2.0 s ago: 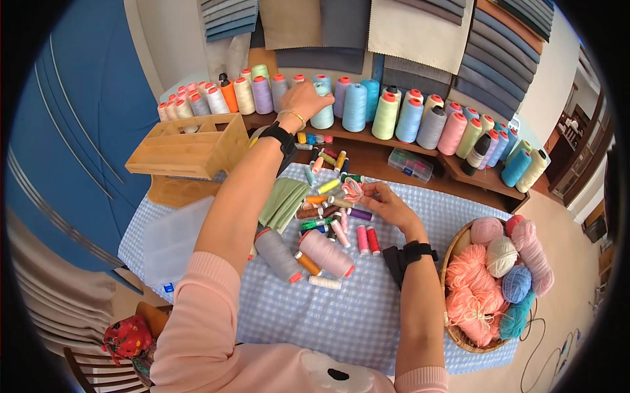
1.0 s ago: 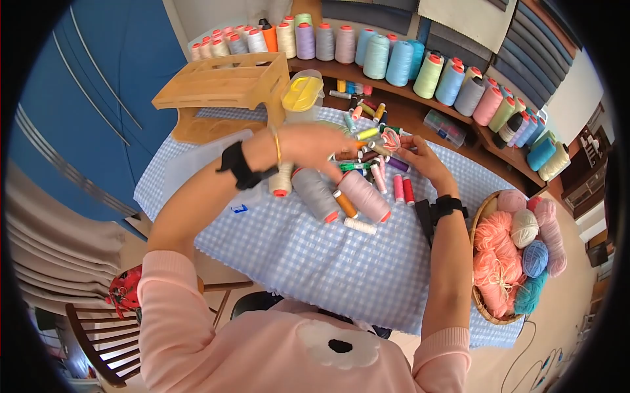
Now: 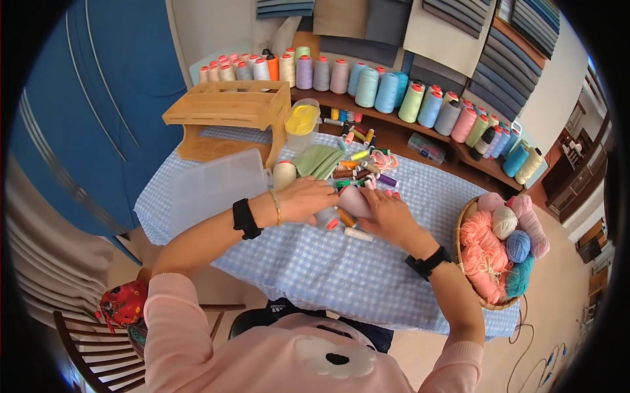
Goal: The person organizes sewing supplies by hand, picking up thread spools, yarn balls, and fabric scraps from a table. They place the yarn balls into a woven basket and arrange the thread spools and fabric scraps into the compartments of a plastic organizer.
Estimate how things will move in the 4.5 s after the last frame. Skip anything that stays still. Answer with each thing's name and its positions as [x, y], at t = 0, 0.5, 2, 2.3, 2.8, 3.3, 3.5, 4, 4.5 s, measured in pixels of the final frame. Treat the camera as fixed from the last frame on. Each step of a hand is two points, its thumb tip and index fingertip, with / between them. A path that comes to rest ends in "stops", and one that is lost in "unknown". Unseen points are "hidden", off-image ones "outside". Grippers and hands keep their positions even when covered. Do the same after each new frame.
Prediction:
grey thread cone: [324, 213] [319, 101] [326, 82] stops
pale pink thread cone: [356, 203] [381, 161] [344, 85] stops
left hand: [310, 223]/[332, 204] [328, 112]/[320, 84] [331, 81]/[316, 70] [331, 87]/[316, 71] [330, 71]/[317, 50] [168, 158]/[198, 45] [73, 249]/[66, 168] [74, 341]/[45, 287] [60, 334]/[31, 281]
right hand: [362, 222]/[363, 189] [384, 176]/[391, 152] [348, 85]/[344, 69] [354, 83]/[346, 64] [367, 84]/[364, 63] [402, 118]/[401, 97] [423, 126]/[423, 96] [479, 128]/[489, 80] [429, 151]/[432, 117]

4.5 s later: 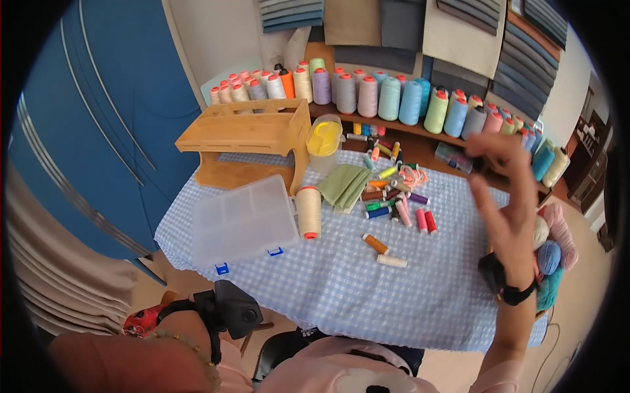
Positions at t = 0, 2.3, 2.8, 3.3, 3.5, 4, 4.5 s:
cream thread cone: [308, 212] hidden hidden [310, 223] [309, 225] [314, 217] [340, 155]

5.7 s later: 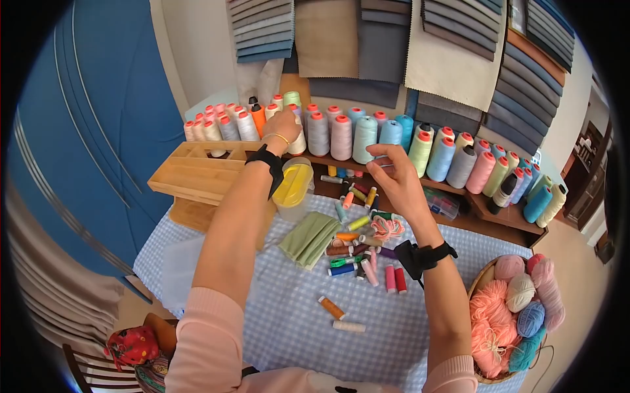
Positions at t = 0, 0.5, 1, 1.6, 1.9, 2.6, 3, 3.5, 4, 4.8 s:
folded green fabric: [309, 239] [309, 239] [309, 239] [309, 239] [309, 239] [303, 238] [305, 250] [311, 269] stops
clear oval container: [293, 195] [293, 195] [293, 195] [293, 195] [293, 195] [293, 195] [293, 195] [297, 190] [304, 197] [299, 230]
clear oval lid: [292, 181] [292, 181] [292, 181] [292, 181] [292, 181] [292, 181] [292, 181] [298, 175] [308, 179] [304, 208]
yellow divided tray: [291, 185] [291, 185] [291, 185] [291, 185] [291, 185] [291, 185] [291, 185] [300, 178] [308, 182] [304, 212]
small bright orange thread spool: [346, 236] [346, 236] [346, 236] [346, 236] [346, 236] hidden hidden hidden [349, 249] [346, 249]
left hand: [299, 128]/[289, 115] [303, 127]/[286, 112] [307, 145]/[298, 110] [313, 271]/[315, 248] [302, 299]/[308, 272] [281, 325]/[284, 298] [280, 244]/[274, 210] [306, 197]/[293, 172] [308, 203]/[295, 175] [291, 240]/[298, 190]
right hand: [370, 165]/[370, 151] [371, 171]/[371, 158] [367, 185]/[366, 171] [367, 285]/[361, 262] [367, 304]/[359, 279] [314, 230]/[319, 210] [318, 255]/[318, 233] [336, 277]/[335, 264] [348, 256]/[345, 242] [331, 251]/[329, 224]

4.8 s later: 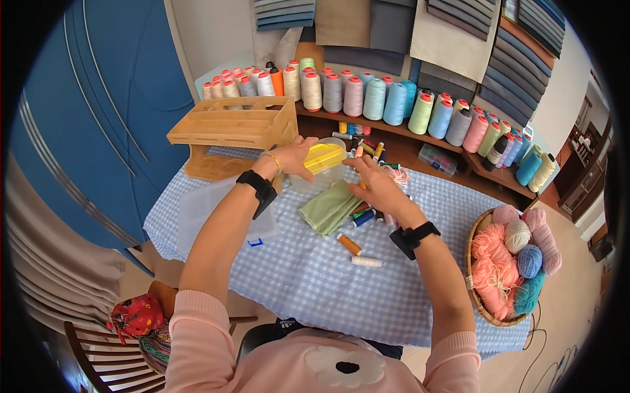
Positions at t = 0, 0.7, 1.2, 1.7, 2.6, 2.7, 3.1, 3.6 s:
clear oval lid: [321, 154] [318, 135] [317, 134] [317, 132] [322, 135] stops
yellow divided tray: [321, 157] [320, 161] [319, 162] [343, 151] [432, 195] stops
left hand: [309, 182]/[315, 139] [315, 145]/[307, 142] [312, 141]/[306, 133] [309, 140]/[303, 132] stops
right hand: [349, 187]/[347, 163] [343, 198]/[348, 177] [330, 163]/[336, 156] [359, 153]/[362, 149] [397, 174]/[399, 167] [371, 178]/[375, 171] [346, 193]/[360, 185] [346, 201]/[357, 190]

